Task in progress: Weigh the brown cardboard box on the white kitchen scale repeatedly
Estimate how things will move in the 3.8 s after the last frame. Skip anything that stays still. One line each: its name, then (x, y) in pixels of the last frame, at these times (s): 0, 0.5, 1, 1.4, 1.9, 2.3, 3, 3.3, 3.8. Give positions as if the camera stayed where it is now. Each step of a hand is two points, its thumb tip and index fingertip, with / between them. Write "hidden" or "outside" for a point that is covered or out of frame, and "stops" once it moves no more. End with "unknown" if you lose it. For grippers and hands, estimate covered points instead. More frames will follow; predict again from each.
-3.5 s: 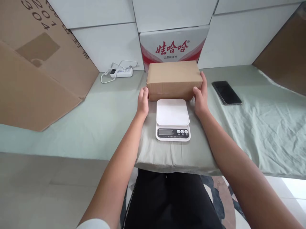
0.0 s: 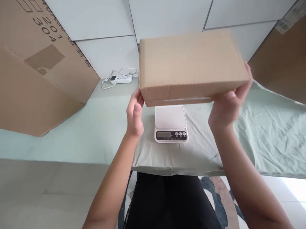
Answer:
small brown cardboard box: (191, 68) (173, 84) (172, 87) (172, 88) (171, 87) (172, 87) (182, 93) (178, 100) (178, 100)
left hand: (137, 102)/(146, 87) (147, 93)/(151, 89) (148, 93)/(150, 93) (143, 92)/(143, 91) (146, 92)/(148, 91) (146, 92)/(149, 91) (145, 112)/(152, 102) (147, 115)/(152, 106) (146, 115)/(151, 106)
right hand: (218, 94)/(233, 65) (190, 92)/(195, 81) (187, 93)/(193, 83) (195, 91)/(201, 82) (190, 93)/(193, 83) (188, 93)/(190, 84) (200, 112)/(212, 88) (195, 117)/(209, 94) (198, 115)/(209, 94)

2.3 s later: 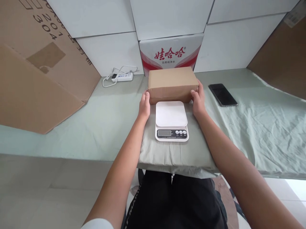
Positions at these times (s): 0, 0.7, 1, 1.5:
small brown cardboard box: (173, 85) (183, 92) (179, 99) (179, 98)
left hand: (146, 90)/(150, 89) (146, 110)/(153, 100) (147, 113)/(153, 105) (146, 113)/(152, 104)
right hand: (189, 91)/(191, 81) (200, 111)/(214, 86) (196, 115)/(211, 92) (199, 114)/(210, 92)

